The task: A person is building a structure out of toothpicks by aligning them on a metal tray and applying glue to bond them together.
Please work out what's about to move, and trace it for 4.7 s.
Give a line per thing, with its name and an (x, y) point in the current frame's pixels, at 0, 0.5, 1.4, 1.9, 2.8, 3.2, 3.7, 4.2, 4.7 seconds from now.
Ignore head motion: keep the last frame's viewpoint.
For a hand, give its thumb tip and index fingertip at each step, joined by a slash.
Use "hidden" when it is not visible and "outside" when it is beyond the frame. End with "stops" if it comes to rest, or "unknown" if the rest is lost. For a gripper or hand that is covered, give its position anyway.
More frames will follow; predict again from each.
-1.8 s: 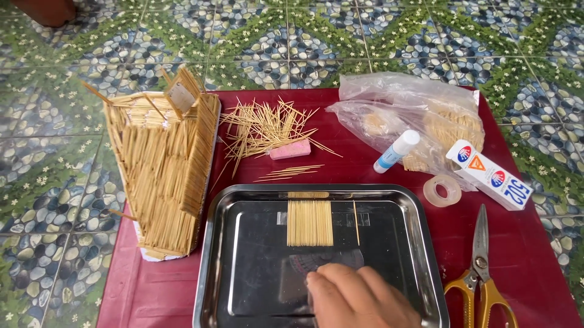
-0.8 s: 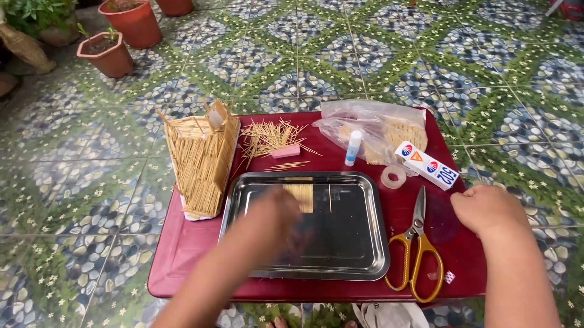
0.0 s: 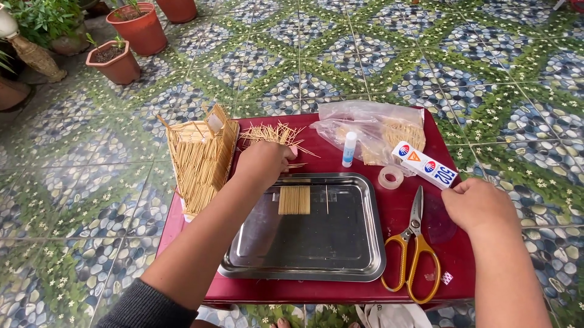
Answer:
left hand: (275, 162)/(291, 158) (270, 205)/(271, 188) outside outside outside (218, 324)/(212, 315) outside/(282, 283) outside outside/(219, 231)
right hand: (446, 191)/(451, 207) (455, 187)/(453, 192) outside/(313, 299) outside outside (382, 300)/(369, 302) (371, 312)/(344, 297) outside (354, 317)/(359, 228)

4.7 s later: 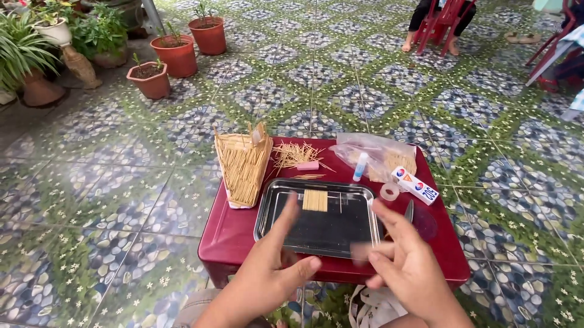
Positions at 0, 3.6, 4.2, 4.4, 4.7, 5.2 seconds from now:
left hand: (321, 255)/(292, 190) (377, 255)/(356, 213) (380, 206)/(365, 193) (392, 224)/(375, 193) (378, 222)/(367, 210) (320, 215)/(319, 222)
right hand: (369, 256)/(375, 203) (349, 197)/(319, 192) (344, 204)/(319, 196) (344, 204)/(325, 195) unknown

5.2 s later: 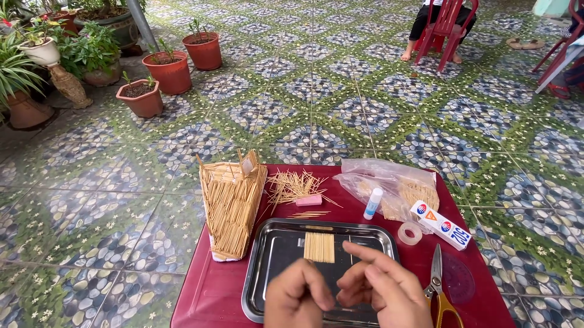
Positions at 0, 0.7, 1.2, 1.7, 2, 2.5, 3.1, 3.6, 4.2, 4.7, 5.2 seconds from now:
left hand: (323, 292)/(322, 307) (353, 280)/(367, 268) (353, 283)/(364, 266) (349, 274)/(370, 274) (343, 276)/(354, 256) (314, 260)/(331, 243) (304, 254)/(319, 239) (295, 261)/(308, 237) (266, 238)/(280, 229) (281, 247)/(295, 241) (280, 247)/(294, 240)
right hand: (366, 266)/(344, 245) (327, 316)/(295, 286) (323, 313)/(298, 290) (334, 320)/outside (329, 315)/outside (380, 294)/(406, 312) (425, 297)/(426, 267) (403, 293)/(406, 283) (464, 232)/(475, 218) (445, 238)/(460, 219) (442, 236)/(451, 215)

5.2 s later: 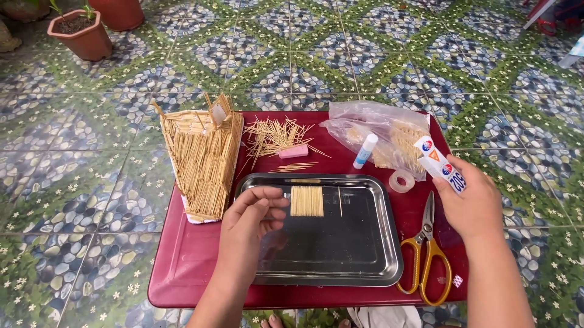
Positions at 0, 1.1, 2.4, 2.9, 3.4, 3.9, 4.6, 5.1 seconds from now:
white 502 glue box: (440, 165) (428, 165) (436, 173) stops
blue and white glue bottle: (364, 154) (364, 154) (334, 216) (319, 233) (321, 228) (318, 228) (322, 224) (323, 227)
white outer glue cap: (371, 140) (371, 140) (339, 192) (309, 218) (310, 214) (304, 212) (276, 207) (254, 204)
left hand: (266, 203)/(281, 195) (286, 206)/(298, 199) (286, 210)/(298, 198) (312, 218)/(329, 205) (312, 225)/(311, 195) (309, 218)/(306, 199) (256, 207)/(258, 192) (303, 217)/(312, 195)
right hand: (438, 181)/(448, 159) (414, 171)/(427, 154) (325, 217)/(317, 209) (313, 245)/(308, 252) (313, 239)/(310, 243) (311, 241)/(305, 237) (317, 236)/(304, 224) (319, 242)/(306, 235)

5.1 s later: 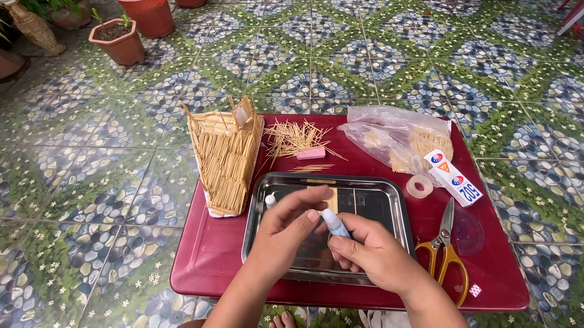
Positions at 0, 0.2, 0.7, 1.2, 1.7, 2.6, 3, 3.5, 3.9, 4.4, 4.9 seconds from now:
blue and white glue bottle: (336, 226) (336, 227) (335, 230) (339, 224) (339, 225) (336, 237) (335, 240) (334, 237) (330, 244) (323, 247) (323, 246)
small translucent inner cap: (327, 214) (327, 216) (317, 213) (271, 214) (265, 216) stops
left hand: (316, 215)/(326, 193) (328, 220)/(345, 207) (323, 217)/(319, 211) (272, 219)/(273, 210) (267, 222)/(268, 211) (322, 237)/(313, 230) (318, 235)/(310, 234) (320, 232)/(311, 232) (315, 217)/(305, 227) (312, 216)/(302, 236) (312, 215)/(300, 236)
right hand: (332, 240)/(319, 234) (331, 241)/(327, 245) (326, 241)/(317, 232) (334, 237)/(322, 230) (334, 237)/(321, 231) (325, 247)/(319, 243) (323, 248)/(321, 246) (327, 245)/(325, 244) (317, 252)/(311, 243) (307, 254)/(303, 245) (311, 253)/(304, 247)

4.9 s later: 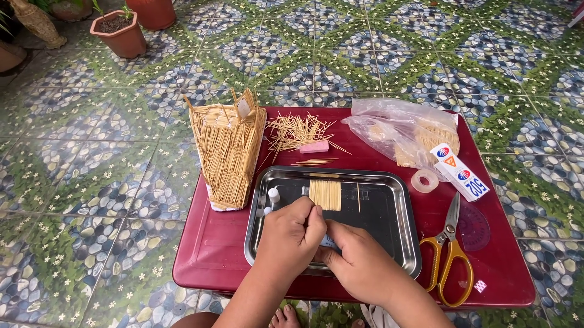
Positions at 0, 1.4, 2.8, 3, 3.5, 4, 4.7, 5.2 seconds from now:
blue and white glue bottle: (327, 241) (341, 221) (343, 220) (342, 219) (343, 220) (345, 218) (366, 207) (365, 207)
tiny clear bottle plug: hidden (314, 205) hidden hidden hidden hidden hidden (266, 230)
left hand: (315, 209)/(304, 230) (309, 207)/(315, 197) (268, 239)/(276, 235) (271, 239)/(268, 228) (260, 227)/(267, 228) (283, 216)/(289, 212) (313, 203)/(341, 201) (315, 207)/(344, 206)
right hand: (314, 247)/(307, 241) (330, 230)/(324, 226) (333, 230)/(326, 227) (333, 229)/(326, 228) (333, 229)/(326, 226) (336, 228)/(328, 226) (358, 216)/(351, 195) (361, 218)/(352, 194)

